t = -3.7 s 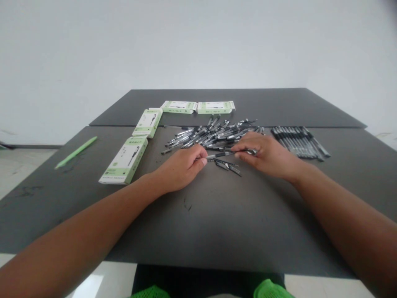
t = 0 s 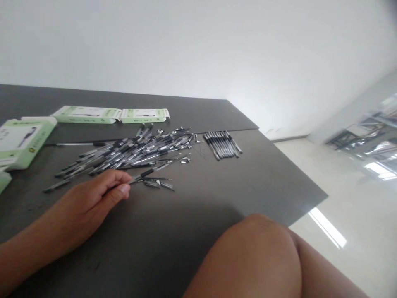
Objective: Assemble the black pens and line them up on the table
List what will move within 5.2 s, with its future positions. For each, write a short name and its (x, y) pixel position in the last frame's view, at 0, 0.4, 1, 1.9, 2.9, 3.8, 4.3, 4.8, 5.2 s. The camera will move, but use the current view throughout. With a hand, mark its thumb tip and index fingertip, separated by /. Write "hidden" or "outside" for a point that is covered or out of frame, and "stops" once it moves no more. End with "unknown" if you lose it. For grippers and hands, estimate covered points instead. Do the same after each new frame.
small silver pen tip: hidden hidden hidden hidden hidden hidden hidden (153, 186) (155, 167)
left hand: (132, 186)/(131, 184) (130, 187)/(130, 187) (126, 190)/(128, 190) (125, 191)/(130, 187) (124, 190)/(129, 185) stops

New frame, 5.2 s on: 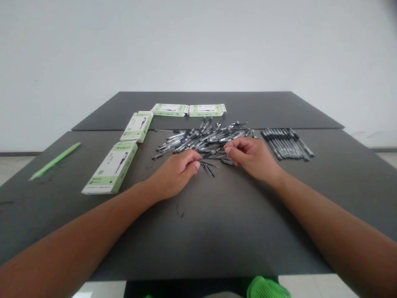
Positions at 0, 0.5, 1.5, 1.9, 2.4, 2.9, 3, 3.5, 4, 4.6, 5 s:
clear pen barrel with black grip: (204, 156) (205, 157) (206, 160) (206, 160) (207, 160) (207, 160) (207, 161) (206, 165) stops
small silver pen tip: (224, 150) (221, 151) (222, 155) (222, 156) (221, 157) (218, 159) (218, 159) (214, 165) stops
left hand: (199, 164)/(200, 163) (199, 164)/(201, 164) (201, 166)/(203, 166) (201, 166)/(202, 166) (201, 167)/(203, 167) (201, 167)/(203, 167) (202, 167)/(203, 167) (203, 169)/(205, 169) stops
right hand: (225, 149)/(226, 152) (222, 153)/(222, 150) (219, 160)/(221, 155) (220, 160)/(221, 157) (219, 161)/(221, 157) (218, 160)/(220, 162) (218, 159)/(220, 162) (213, 166)/(217, 168) (214, 166)/(217, 167) (215, 163)/(218, 168) (215, 167)/(217, 168)

